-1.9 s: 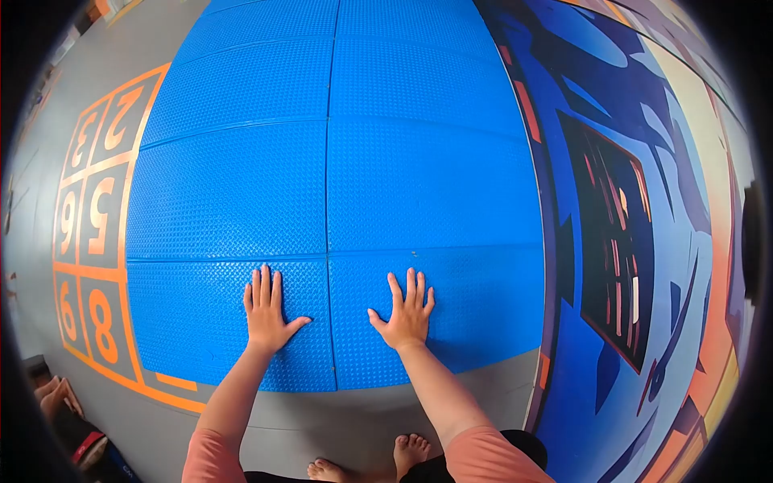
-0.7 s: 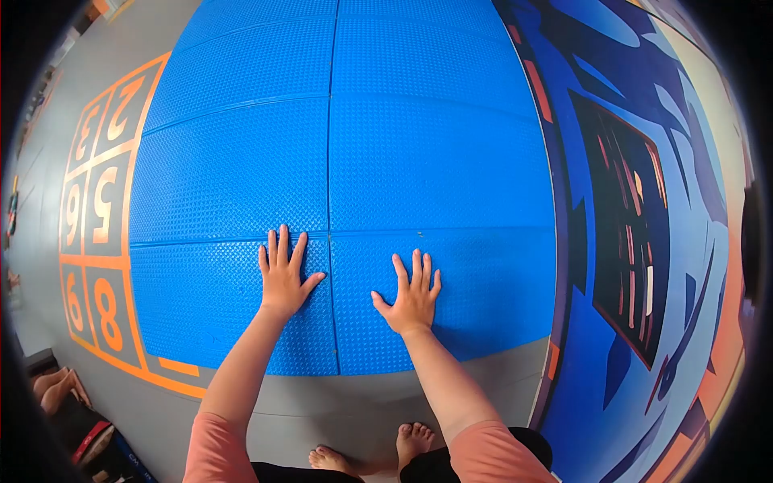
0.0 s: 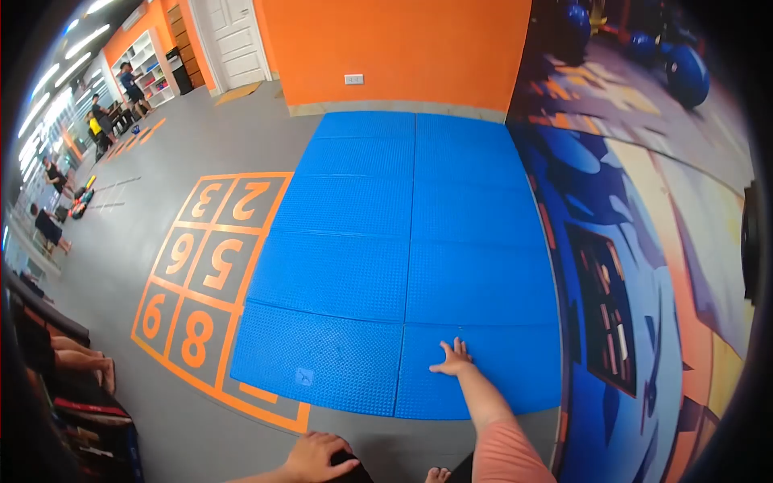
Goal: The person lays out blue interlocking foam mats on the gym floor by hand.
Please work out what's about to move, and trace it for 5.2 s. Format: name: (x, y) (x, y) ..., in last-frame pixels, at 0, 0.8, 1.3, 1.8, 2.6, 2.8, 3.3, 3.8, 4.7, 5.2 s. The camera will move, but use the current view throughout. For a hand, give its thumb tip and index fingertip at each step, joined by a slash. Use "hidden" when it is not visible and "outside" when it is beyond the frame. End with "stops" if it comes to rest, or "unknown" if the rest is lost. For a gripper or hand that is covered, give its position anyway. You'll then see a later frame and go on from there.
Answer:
left hand: (355, 463)/(347, 450) outside unknown
right hand: (434, 356)/(447, 338) (452, 481)/(445, 475) unknown

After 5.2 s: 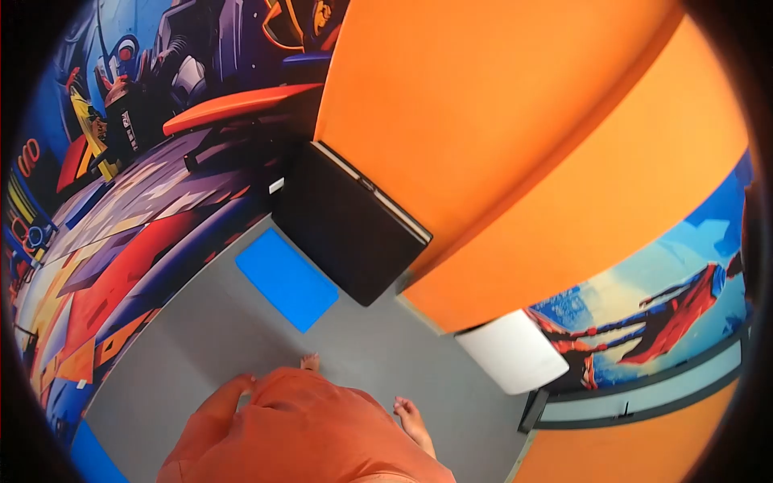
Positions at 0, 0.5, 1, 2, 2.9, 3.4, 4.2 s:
left hand: (260, 388)/(254, 387) (287, 301)/(285, 302) (310, 348)/(304, 355) (314, 353)/(313, 357) (348, 355)/(346, 358) (310, 312)/(304, 314) (351, 340)/(346, 341)
right hand: (395, 404)/(397, 398) (400, 360)/(400, 361) (437, 288)/(438, 290) (404, 267)/(404, 269) (362, 217)/(360, 217) (372, 229)/(367, 229) (392, 235)/(391, 236)

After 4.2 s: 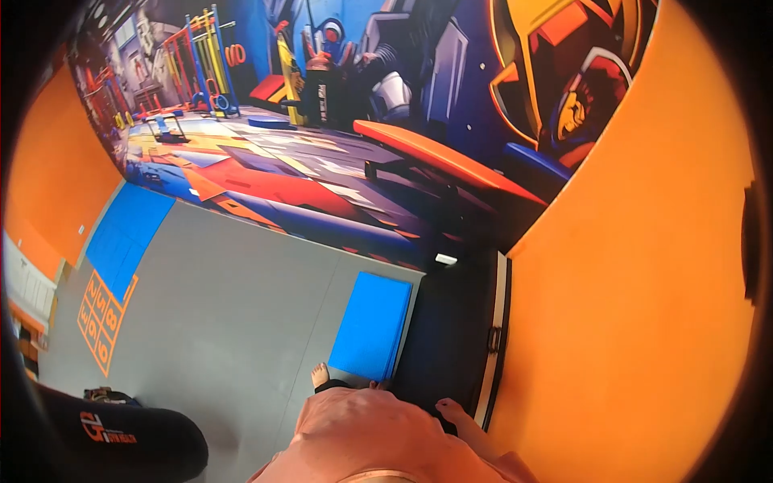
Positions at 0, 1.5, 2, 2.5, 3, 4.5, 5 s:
left hand: (302, 406)/(301, 403) (313, 402)/(313, 403) (310, 399)/(310, 403) (295, 391)/(294, 393) (280, 445)/(278, 447) (212, 375)/(213, 377) (240, 402)/(239, 403)
right hand: (434, 403)/(437, 402) (451, 391)/(454, 389) (441, 405)/(441, 409) (442, 400)/(442, 407) (418, 377)/(425, 383) (368, 437)/(368, 444) (406, 430)/(407, 432)

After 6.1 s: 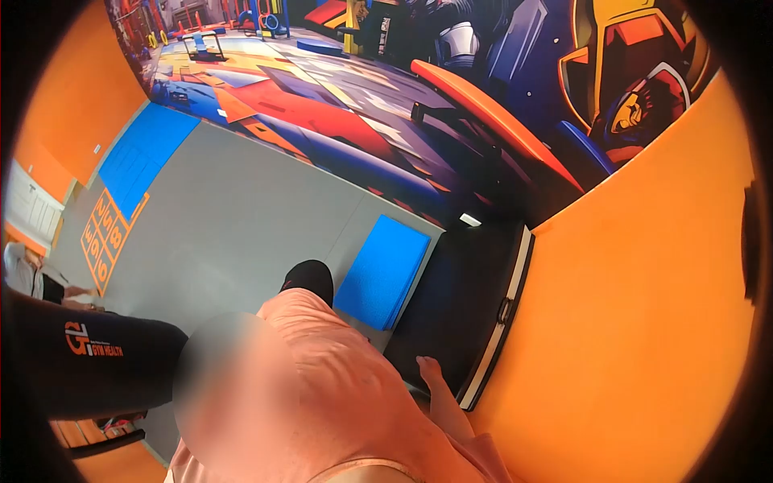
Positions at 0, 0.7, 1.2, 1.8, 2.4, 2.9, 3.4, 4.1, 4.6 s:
blue folding foam mat: (380, 272) (380, 272) (380, 272) (380, 272) (380, 272) (380, 272) (380, 272) (382, 266) (223, 216)
left hand: (251, 354)/(245, 351) (238, 311)/(237, 310) (196, 310)/(197, 313) (231, 326)/(230, 328) (251, 389)/(252, 391) (230, 366)/(223, 367) (278, 297)/(275, 288) (354, 288)/(351, 289) (180, 249)/(194, 253)
right hand: (417, 357)/(419, 361) (390, 375)/(399, 377) (319, 293)/(319, 299) (364, 349)/(368, 354) (348, 324)/(354, 327) (342, 338)/(350, 335) (347, 323)/(361, 320) (357, 315)/(361, 315) (242, 271)/(248, 249)

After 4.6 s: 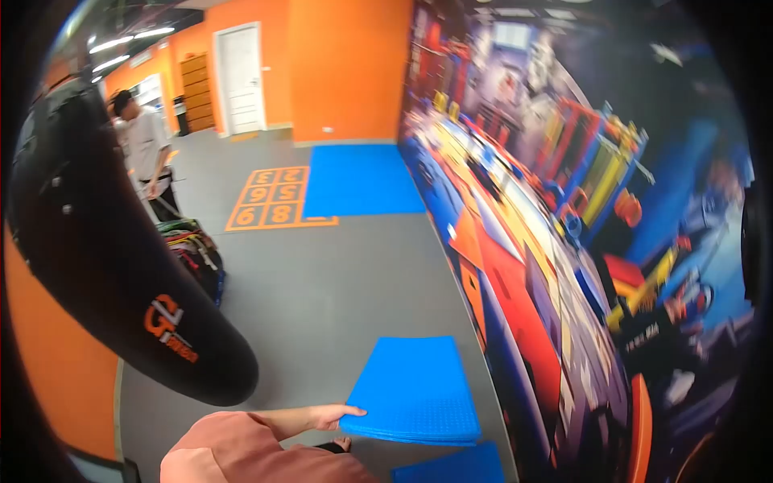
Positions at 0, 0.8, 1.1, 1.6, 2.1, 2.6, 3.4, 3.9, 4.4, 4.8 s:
blue folding foam mat: (413, 389) (364, 379) (394, 336) (399, 303) (346, 252) (321, 224) (270, 182) (256, 164) (268, 155) (257, 149)
left hand: (365, 411)/(369, 414) (313, 380)/(329, 394) (327, 347)/(337, 353) (336, 317)/(335, 322) (281, 261)/(293, 265) (269, 238)/(272, 240) (238, 191)/(240, 196) (222, 160)/(223, 164) (237, 144)/(238, 147) (232, 141)/(233, 144)
right hand: (389, 455)/(409, 439) (369, 379)/(359, 379) (444, 340)/(427, 342) (445, 295)/(429, 294) (390, 219)/(377, 225) (379, 176)/(367, 184) (308, 145)/(313, 147) (292, 138)/(297, 139) (304, 136)/(305, 140) (289, 132)/(291, 136)

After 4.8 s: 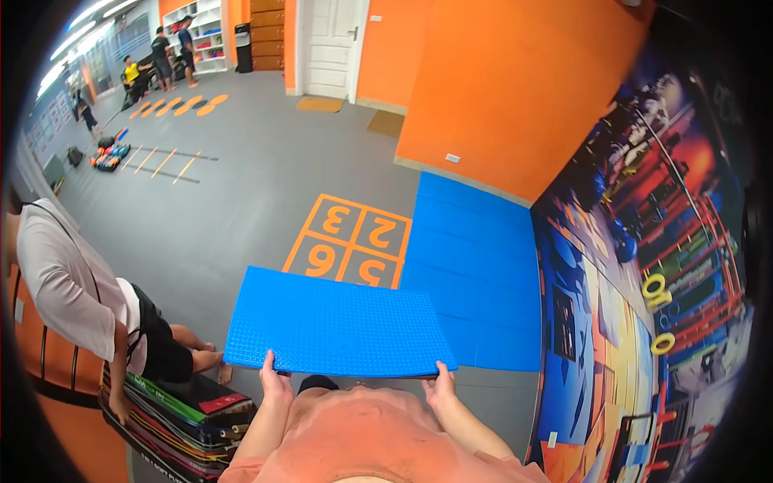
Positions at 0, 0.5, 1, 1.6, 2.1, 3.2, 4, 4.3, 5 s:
blue folding foam mat: (338, 326) (300, 269) (340, 222) (360, 165) (351, 128) (391, 105) (397, 87) (406, 54) (398, 33)
left hand: (269, 354)/(272, 349) (242, 280)/(250, 283) (294, 214)/(300, 220) (316, 170)/(320, 178) (315, 132)/(315, 136) (362, 107)/(361, 112) (373, 76)/(372, 81) (380, 44)/(380, 47) (369, 28)/(367, 29)
right hand: (439, 363)/(440, 360) (368, 282)/(372, 288) (399, 259)/(400, 266) (407, 173)/(408, 178) (389, 132)/(391, 139) (423, 113)/(423, 119) (426, 96)/(426, 100) (439, 58)/(439, 60) (442, 41)/(441, 42)

